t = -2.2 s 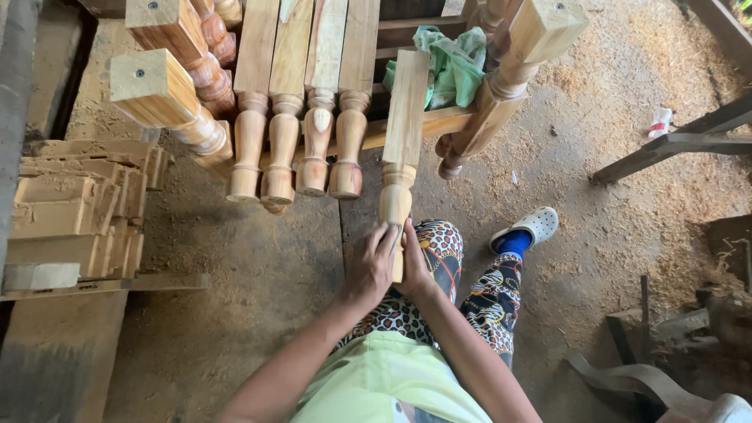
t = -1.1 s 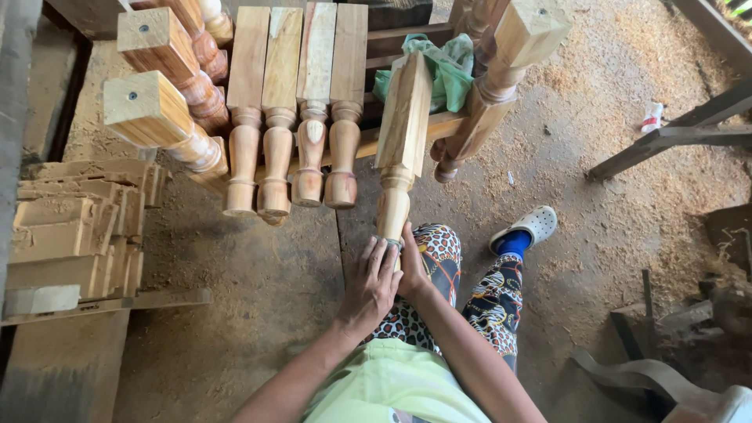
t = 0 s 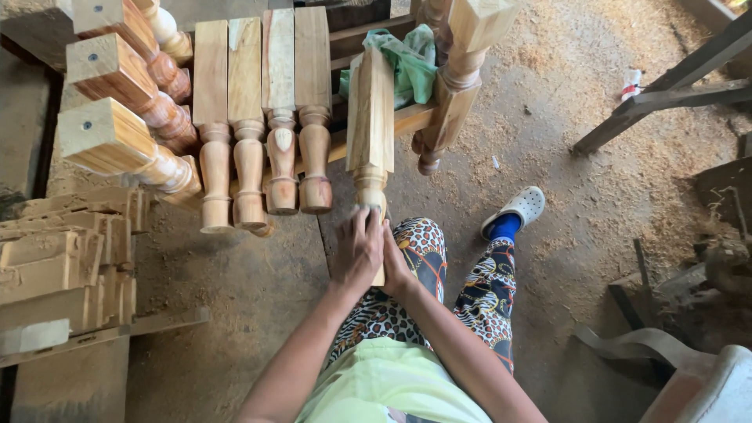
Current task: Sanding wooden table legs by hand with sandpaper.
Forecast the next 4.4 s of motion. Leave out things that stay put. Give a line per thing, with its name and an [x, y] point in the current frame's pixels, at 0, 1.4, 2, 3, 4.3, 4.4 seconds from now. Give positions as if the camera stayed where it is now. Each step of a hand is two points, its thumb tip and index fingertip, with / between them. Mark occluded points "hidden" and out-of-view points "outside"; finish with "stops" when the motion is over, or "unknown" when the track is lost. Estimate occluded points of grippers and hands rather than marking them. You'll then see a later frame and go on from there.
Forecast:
small gray sandpaper piece: [371, 215] [373, 203] [376, 195] [378, 244] stops
left hand: [383, 226]/[380, 212] [389, 218]/[385, 199] [388, 214]/[382, 186] [395, 264]/[381, 234] [392, 254]/[391, 242] [391, 259]/[389, 246]
right hand: [388, 216]/[362, 227] [365, 278]/[383, 219] [395, 221]/[361, 234] [395, 224]/[373, 240] [397, 220]/[370, 233] [397, 222]/[370, 234]

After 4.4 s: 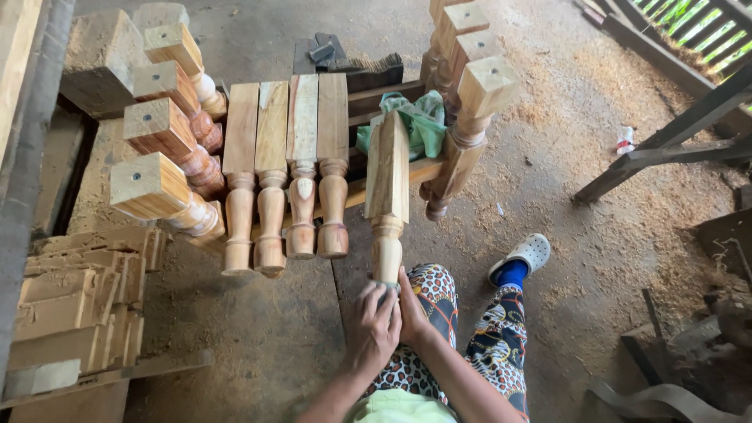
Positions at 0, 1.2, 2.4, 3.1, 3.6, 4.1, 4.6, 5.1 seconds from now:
small gray sandpaper piece: [387, 288] [376, 276] [379, 269] [380, 244] [378, 258] [378, 278] [377, 287] [373, 254]
left hand: [398, 303]/[395, 290] [388, 291]/[386, 277] [392, 283]/[389, 269] [387, 254]/[385, 242] [388, 269]/[387, 258] [390, 293]/[388, 279] [388, 308]/[384, 289] [384, 267]/[382, 254]
right hand: [401, 266]/[375, 277] [392, 262]/[369, 273] [397, 265]/[372, 276] [399, 264]/[372, 278] [370, 309]/[390, 262] [397, 264]/[371, 274] [397, 266]/[370, 283] [394, 264]/[369, 280]

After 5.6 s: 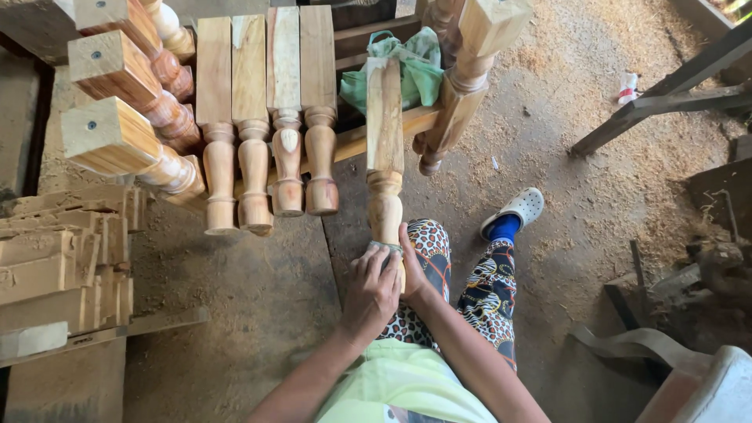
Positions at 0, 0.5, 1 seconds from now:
small gray sandpaper piece: [387, 250] [383, 237] [379, 236]
left hand: [400, 267]/[400, 251] [394, 250]/[393, 237] [392, 253]/[392, 240]

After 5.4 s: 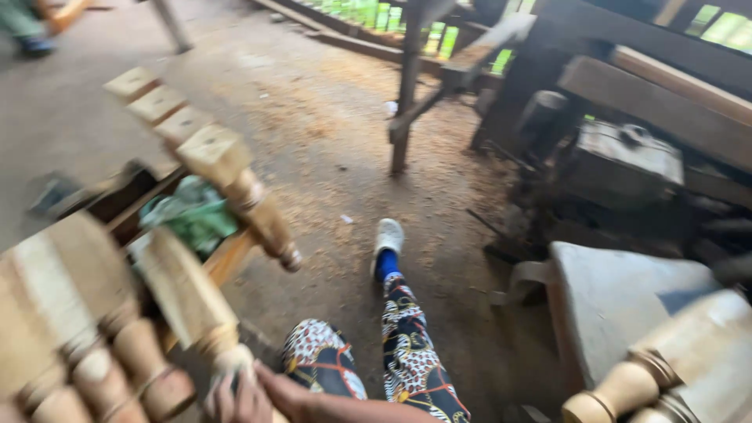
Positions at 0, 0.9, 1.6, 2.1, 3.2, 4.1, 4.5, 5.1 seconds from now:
turned wooden table leg: [209, 325] [191, 358] [153, 380] [160, 378] [154, 384] [148, 381] [153, 381] [151, 388]
small gray sandpaper piece: [235, 378] [198, 401] outside outside outside outside outside outside
left hand: [241, 375]/[237, 368] [217, 406]/[209, 394] outside outside/[175, 421] outside/[165, 421] outside outside outside
right hand: [258, 364]/[244, 388] [228, 384]/[218, 420] [204, 399]/outside [211, 396]/outside [199, 401]/outside [193, 401]/outside [201, 399]/outside [199, 406]/outside

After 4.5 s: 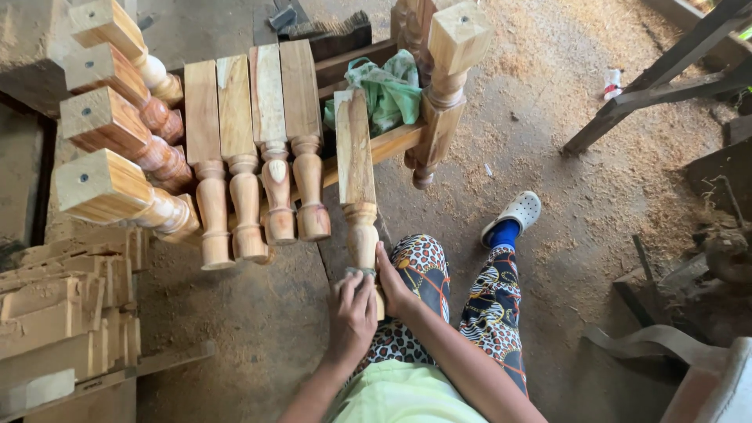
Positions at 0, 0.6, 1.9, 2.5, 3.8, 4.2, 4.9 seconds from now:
turned wooden table leg: [358, 202] [357, 206] [371, 192] [363, 196] stops
small gray sandpaper piece: [361, 276] [358, 275] [363, 274] [369, 277] [367, 269] [365, 260] [365, 270]
left hand: [373, 285]/[372, 271] [376, 289]/[373, 274] [378, 287]/[376, 268] [383, 293]/[381, 274] [385, 278]/[382, 263] [385, 270]/[383, 263] [382, 284]/[380, 265]
right hand: [379, 241]/[355, 261] [378, 245]/[351, 267] [397, 231]/[358, 241] [387, 240]/[361, 260] [387, 238]/[359, 252] stops

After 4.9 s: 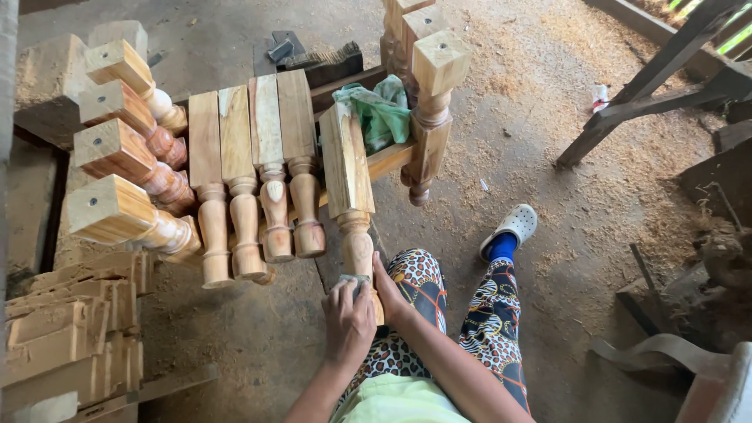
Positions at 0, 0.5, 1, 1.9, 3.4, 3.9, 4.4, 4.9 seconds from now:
small gray sandpaper piece: [354, 282] [350, 270] [351, 239] [354, 274] [354, 235] [349, 233] [348, 251] [350, 279]
left hand: [370, 296]/[367, 276] [365, 276]/[365, 268] [361, 253]/[362, 242] [373, 279]/[372, 271] [361, 245]/[362, 236] [359, 242]/[361, 237] [366, 259]/[363, 251] [363, 288]/[363, 275]

